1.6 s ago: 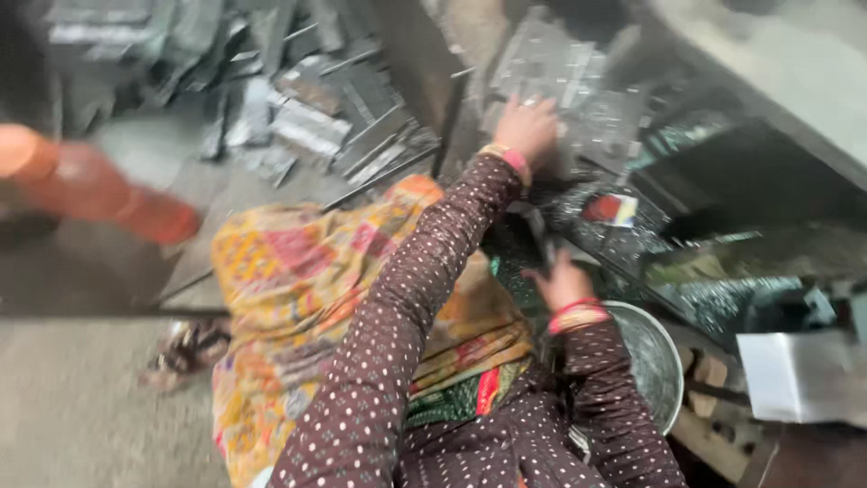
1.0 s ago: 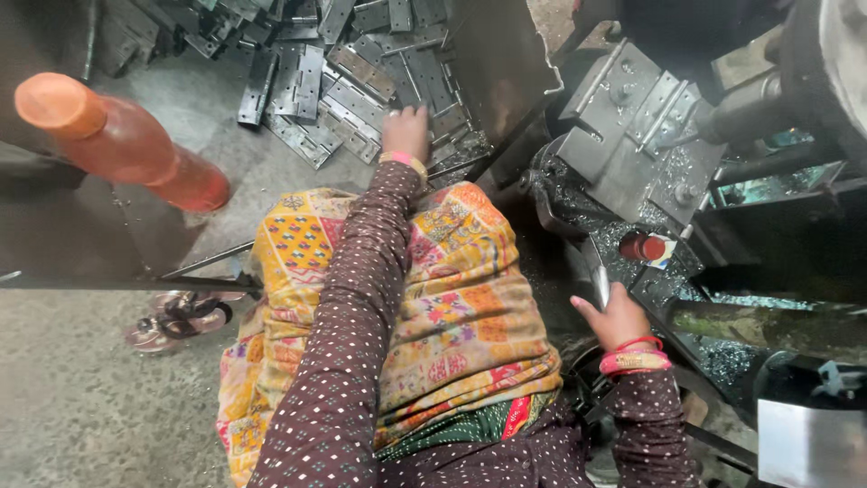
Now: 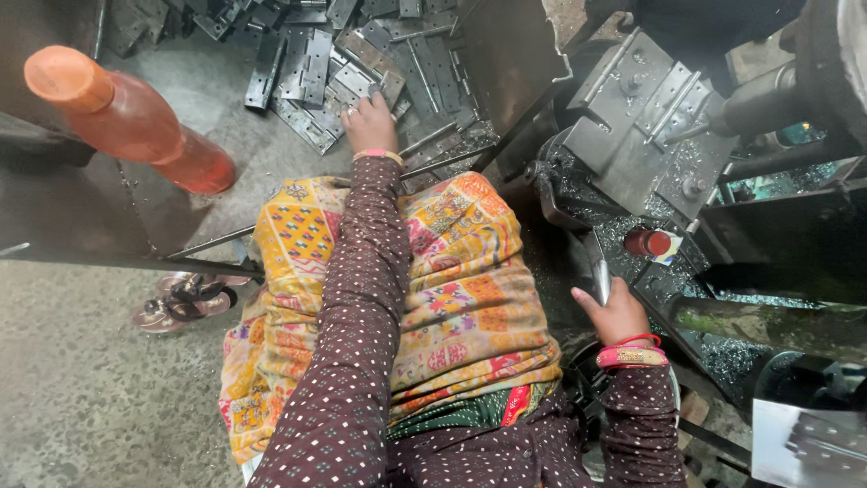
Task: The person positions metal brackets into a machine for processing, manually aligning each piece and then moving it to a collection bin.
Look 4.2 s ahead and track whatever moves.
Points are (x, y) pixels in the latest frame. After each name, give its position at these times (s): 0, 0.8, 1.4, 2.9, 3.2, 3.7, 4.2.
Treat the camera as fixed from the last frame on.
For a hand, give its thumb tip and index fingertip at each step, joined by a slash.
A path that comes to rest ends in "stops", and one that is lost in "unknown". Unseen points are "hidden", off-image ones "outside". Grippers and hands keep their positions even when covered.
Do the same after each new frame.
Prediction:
bent metal lever handle: (592, 248) (592, 250) (589, 259) (592, 255) (571, 264) (577, 261) (621, 259)
steel hinge: (379, 92) (561, 98) (632, 167) (647, 144) (656, 134) (667, 104) (640, 178)
left hand: (378, 106)/(376, 98) (560, 100)/(573, 74) (634, 200)/(629, 162) (644, 181)/(638, 160) (637, 169)/(640, 155) (644, 145)/(647, 130) (622, 216)/(628, 193)
right hand: (576, 292)/(606, 290) (569, 291)/(602, 291) (566, 289)/(598, 289) (572, 291)/(604, 287) (553, 301)/(578, 301) (559, 296)/(580, 300) (625, 281)/(671, 269)

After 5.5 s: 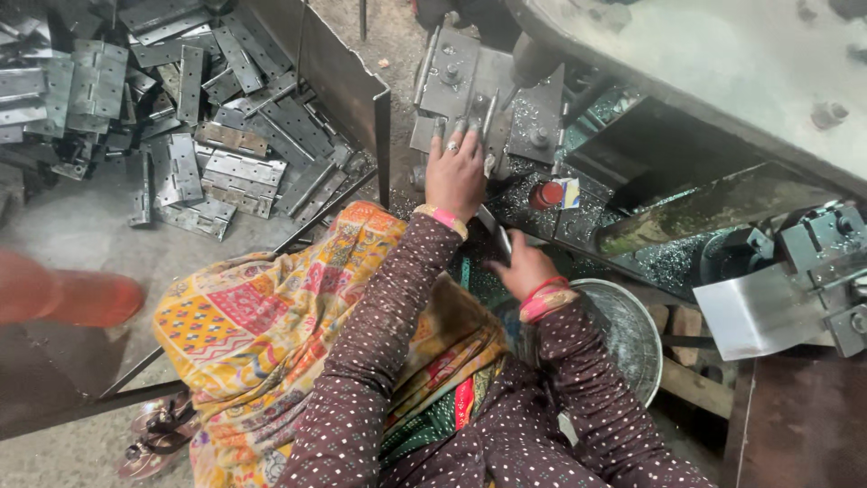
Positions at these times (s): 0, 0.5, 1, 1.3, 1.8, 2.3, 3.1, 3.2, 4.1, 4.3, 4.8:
bent metal lever handle: (492, 225) (493, 226) (495, 225) (488, 247) (482, 242) (484, 238) (480, 223) (483, 221) (482, 217) (482, 215) (489, 214)
steel hinge: (484, 125) (483, 123) (484, 116) (489, 113) (488, 98) (492, 75) stops
steel hinge: (244, 171) (244, 171) (244, 171) (244, 171) (244, 171) (244, 171) (214, 167) (219, 163) (285, 158) (346, 114) (442, 132)
left hand: (478, 161)/(478, 138) (476, 160)/(474, 143) (484, 144)/(476, 122) (479, 153)/(475, 132) (484, 137)/(482, 124) (489, 112)/(489, 104) (231, 164)/(212, 142) (240, 170)/(216, 145) (285, 160)/(275, 133) (309, 124)/(307, 86) (456, 150)/(416, 105)
right hand: (489, 265)/(513, 237) (489, 269)/(516, 249) (490, 260)/(518, 244) (481, 284)/(506, 269) (476, 284)/(500, 266) (482, 276)/(503, 263) (508, 244)/(525, 218) (510, 241)/(527, 217) (502, 241)/(515, 220) stops

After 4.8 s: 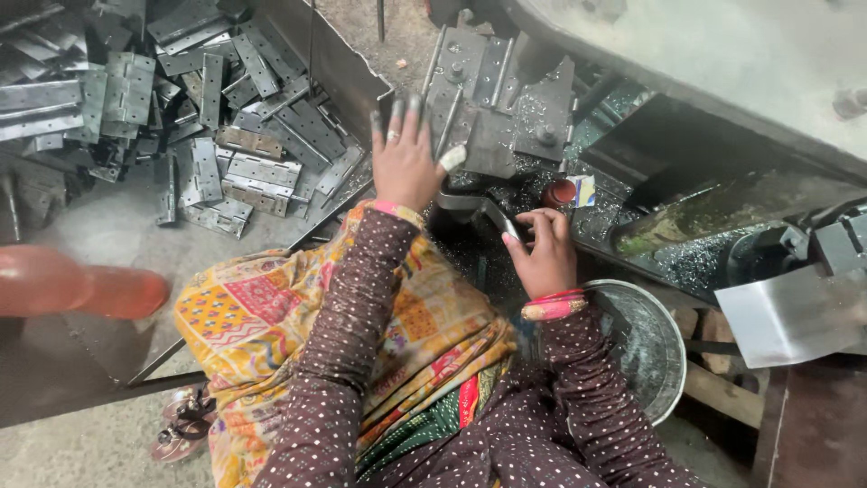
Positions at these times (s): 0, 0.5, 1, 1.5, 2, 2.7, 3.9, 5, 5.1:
bent metal lever handle: (496, 214) (500, 221) (490, 244) (490, 242) (490, 236) (490, 247) (500, 222) (496, 234) (491, 242)
steel hinge: (447, 133) (484, 136) (487, 131) (483, 116) (487, 95) (492, 101) (498, 154) (490, 118) (488, 122)
left hand: (461, 151)/(422, 108) (499, 166)/(479, 140) (480, 170)/(479, 145) (481, 145)/(474, 126) (483, 128)/(479, 117) (483, 141)/(484, 133) (483, 179)/(483, 165) (486, 145)/(480, 125) (485, 146)/(477, 125)
right hand: (507, 237)/(521, 220) (506, 236)/(520, 217) (486, 289)/(511, 263) (486, 281)/(512, 269) (486, 281)/(512, 257) (484, 288)/(511, 270) (524, 226)/(558, 201) (493, 273)/(517, 241) (490, 285)/(513, 260)

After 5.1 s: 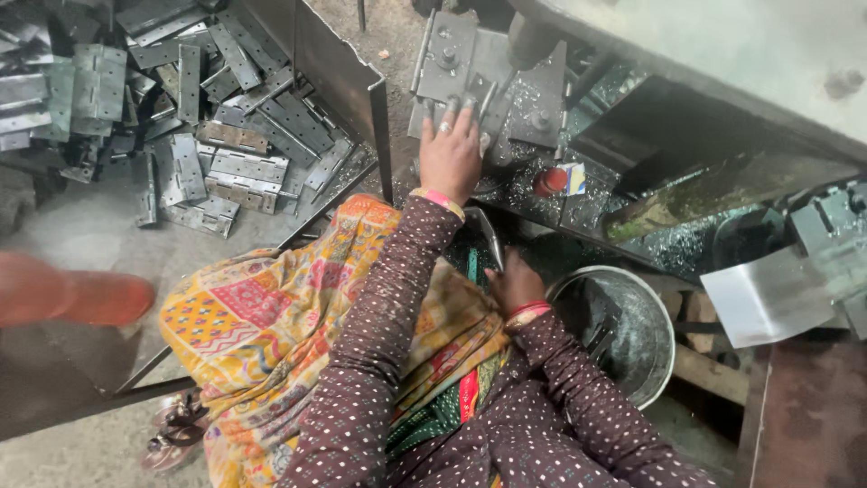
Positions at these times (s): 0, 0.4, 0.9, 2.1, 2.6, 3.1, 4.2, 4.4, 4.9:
bent metal lever handle: (488, 233) (491, 221) (489, 212) (483, 235) (487, 231) (474, 228) (477, 223) (477, 221) (476, 214)
steel hinge: (484, 111) (481, 115) (479, 90) (483, 84) (490, 61) (478, 67) stops
steel hinge: (242, 192) (242, 192) (242, 192) (242, 192) (242, 192) (242, 192) (270, 202) (272, 196) (283, 191)
left hand: (480, 136)/(471, 114) (472, 152)/(470, 130) (477, 118)/(470, 96) (484, 130)/(477, 102) (481, 107)/(481, 94) (293, 158)/(263, 142) (236, 197)/(211, 191) (239, 197)/(224, 184) (264, 188)/(241, 172)
right hand: (488, 276)/(510, 250) (489, 264)/(516, 240) (486, 255)/(513, 235) (480, 279)/(503, 263) (485, 275)/(510, 260) (496, 242)/(517, 213) stops

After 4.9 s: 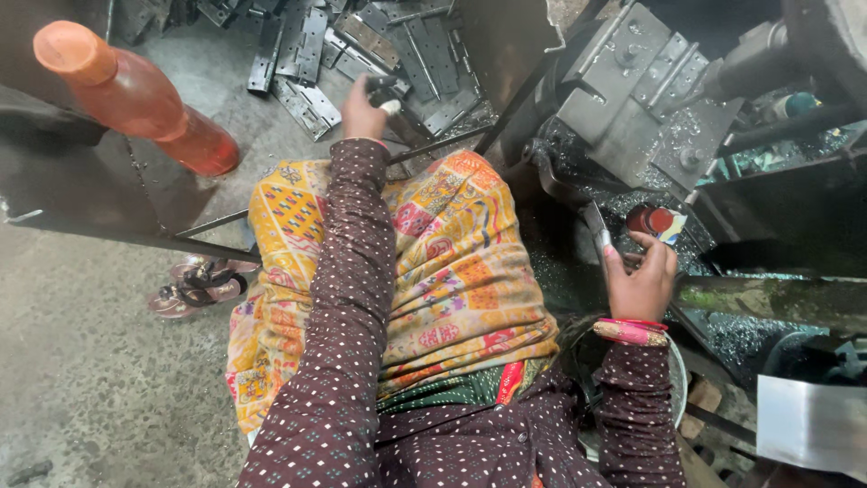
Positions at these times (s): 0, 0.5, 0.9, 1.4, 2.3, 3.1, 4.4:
bent metal lever handle: (593, 220) (593, 221) (602, 229) (575, 236) (582, 233) (569, 241) (591, 227)
steel hinge: (400, 117) (442, 85) (626, 142) (629, 133) (642, 111) (658, 80) (606, 116)
left hand: (389, 106)/(374, 81) (426, 87)/(439, 66) (606, 191)/(624, 173) (599, 171)/(608, 148) (617, 150)/(618, 130) (633, 114)/(636, 98) (612, 165)/(595, 126)
right hand: (608, 251)/(634, 235) (602, 251)/(626, 236) (604, 248)/(629, 236) (557, 271)/(596, 256) (566, 274)/(595, 267) (547, 282)/(580, 271) (593, 257)/(627, 244)

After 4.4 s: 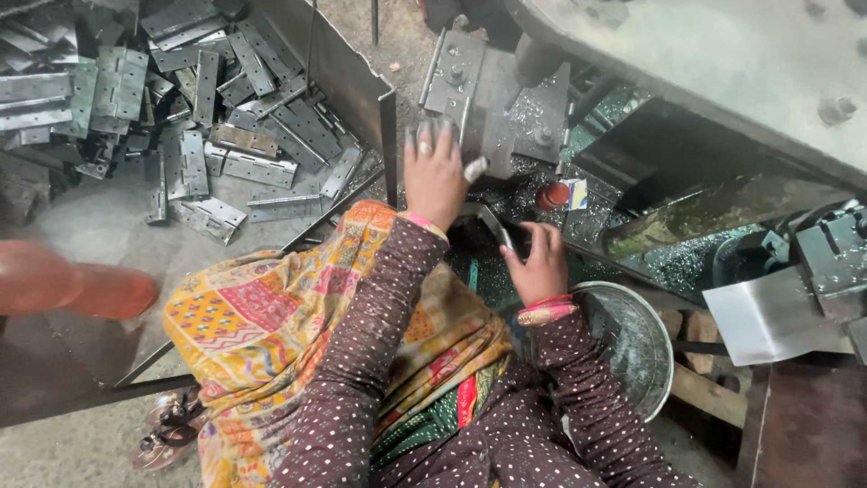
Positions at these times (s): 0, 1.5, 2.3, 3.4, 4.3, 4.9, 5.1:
bent metal lever handle: (492, 222) (489, 242) (495, 243) (485, 224) (486, 223) (497, 237) (497, 235)
steel hinge: (458, 125) (496, 92) (477, 79) (493, 74) stops
steel hinge: (305, 133) (305, 133) (305, 133) (306, 148) (427, 165) (480, 150) (488, 140)
left hand: (481, 164)/(452, 137) (491, 132)/(488, 113) (446, 130)/(448, 109) (272, 133)/(249, 129) (417, 190)/(391, 178) (477, 218)/(467, 191) (482, 186)/(477, 161)
right hand: (505, 248)/(527, 225) (484, 283)/(510, 264) (489, 276)/(518, 255) (509, 246)/(525, 223) (504, 249)/(517, 229) (500, 253)/(517, 232) (494, 261)/(516, 231)

